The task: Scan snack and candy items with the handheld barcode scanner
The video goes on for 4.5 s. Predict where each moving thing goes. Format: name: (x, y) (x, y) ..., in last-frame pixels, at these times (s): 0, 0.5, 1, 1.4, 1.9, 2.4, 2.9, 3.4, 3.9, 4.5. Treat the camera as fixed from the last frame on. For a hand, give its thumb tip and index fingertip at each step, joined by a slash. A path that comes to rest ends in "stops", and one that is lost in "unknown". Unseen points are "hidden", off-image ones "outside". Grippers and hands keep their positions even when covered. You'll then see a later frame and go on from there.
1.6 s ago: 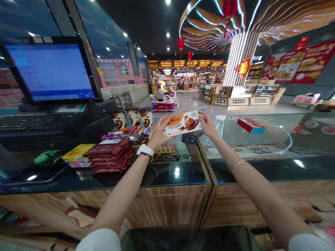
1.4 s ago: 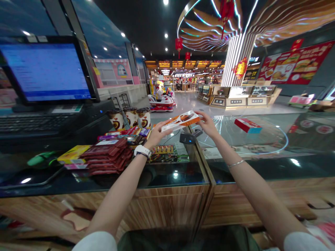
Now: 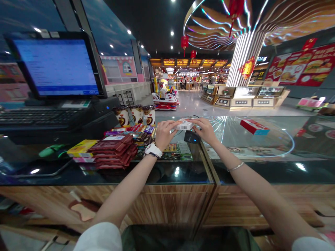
white and orange Dove box: (183, 125) (185, 120) (181, 121) (183, 125) (182, 128) (181, 126) (181, 125) (183, 119) (178, 120) (176, 121)
black handheld barcode scanner: (193, 137) (193, 137) (193, 137) (193, 137) (193, 137) (194, 137) (202, 134) (206, 118) (195, 125) (194, 126)
left hand: (178, 128)/(178, 123) (187, 128)/(178, 121) (178, 125)/(178, 120) (177, 128)/(179, 124) (175, 128)/(175, 126) (175, 129)/(175, 125) (174, 128)/(174, 125) (176, 121)/(178, 120) (172, 122)/(173, 121) (171, 124)/(173, 122)
right hand: (192, 126)/(189, 122) (189, 128)/(185, 127) (191, 124)/(191, 114) (192, 126)/(189, 122) (204, 131)/(194, 121) (201, 139)/(193, 133) (208, 135)/(199, 128) (206, 127)/(204, 121) (198, 134)/(196, 129) (197, 134)/(197, 130)

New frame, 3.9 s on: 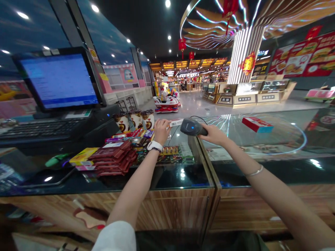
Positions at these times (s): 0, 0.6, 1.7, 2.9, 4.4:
white and orange Dove box: (176, 123) (175, 124) (178, 122) (197, 122) (253, 139)
black handheld barcode scanner: (193, 128) (192, 128) (197, 136) (194, 134) (194, 134)
left hand: (171, 126)/(172, 124) (170, 127)/(172, 125) (171, 125)/(172, 123) (188, 132)/(194, 132) (235, 148)/(246, 136)
right hand: (197, 136)/(195, 130) (196, 136)/(197, 132) (202, 142)/(197, 135) (196, 134)/(199, 124) (244, 149)/(252, 141)

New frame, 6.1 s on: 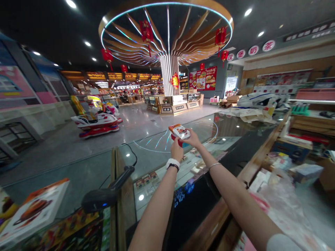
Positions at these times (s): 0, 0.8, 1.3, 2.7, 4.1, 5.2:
white and orange Dove box: (180, 131) (180, 134) (184, 140) stops
white and orange Dove box: (35, 211) (35, 211) (35, 211) (35, 211) (56, 219) (61, 206)
left hand: (179, 146)/(181, 138) (180, 148)/(184, 139) (181, 149)/(186, 140) (81, 225)/(94, 198) outside/(65, 231) (20, 246)/(38, 219)
right hand: (181, 140)/(184, 130) (187, 144)/(186, 132) (190, 148)/(185, 135) (109, 212)/(92, 194) (81, 232)/(70, 223) (65, 216)/(58, 204)

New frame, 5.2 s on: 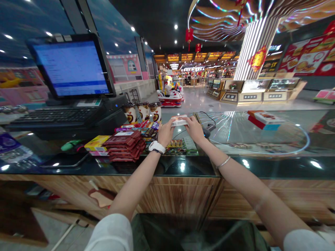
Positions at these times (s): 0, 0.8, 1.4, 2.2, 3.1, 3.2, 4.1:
white and orange Dove box: (180, 121) (196, 116) (196, 118) (192, 118) (188, 117) stops
black handheld barcode scanner: (207, 130) (207, 130) (207, 130) (203, 133) (202, 133) (202, 132) (215, 114)
left hand: (173, 126)/(176, 120) (188, 120)/(190, 116) (188, 120)/(189, 116) (184, 120)/(185, 117) (179, 119)/(181, 117) stops
right hand: (186, 124)/(182, 119) (202, 119)/(198, 115) (200, 121)/(198, 117) (210, 134)/(201, 127) (210, 134)/(199, 129) (210, 134)/(200, 128) (215, 123)/(213, 120)

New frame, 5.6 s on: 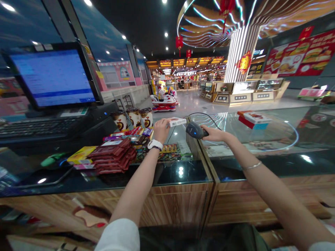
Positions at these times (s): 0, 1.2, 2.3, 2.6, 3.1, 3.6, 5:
white and orange Dove box: (176, 122) (186, 120) (227, 114) (247, 110) (253, 105) (249, 107) (252, 109)
left hand: (167, 126)/(171, 123) (179, 125)/(182, 124) (224, 131)/(226, 122) (243, 124)/(245, 117) (255, 114)/(254, 108) (249, 115)/(249, 111) (253, 121)/(254, 117)
right hand: (202, 139)/(197, 132) (203, 118)/(202, 117) (238, 125)/(234, 120) (251, 123)/(253, 115) (261, 112)/(262, 108) (257, 114)/(256, 109) (267, 119)/(264, 115)

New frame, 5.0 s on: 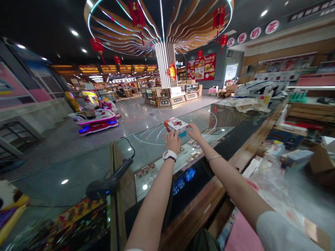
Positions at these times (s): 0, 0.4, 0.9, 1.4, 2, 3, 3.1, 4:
left hand: (178, 137)/(179, 132) (177, 137)/(178, 132) (180, 146)/(179, 133) (156, 159)/(158, 143) (82, 237)/(89, 209) unknown
right hand: (188, 131)/(186, 128) (188, 131)/(185, 128) (186, 129)/(186, 123) (169, 144)/(166, 133) (110, 213)/(98, 195) outside unknown

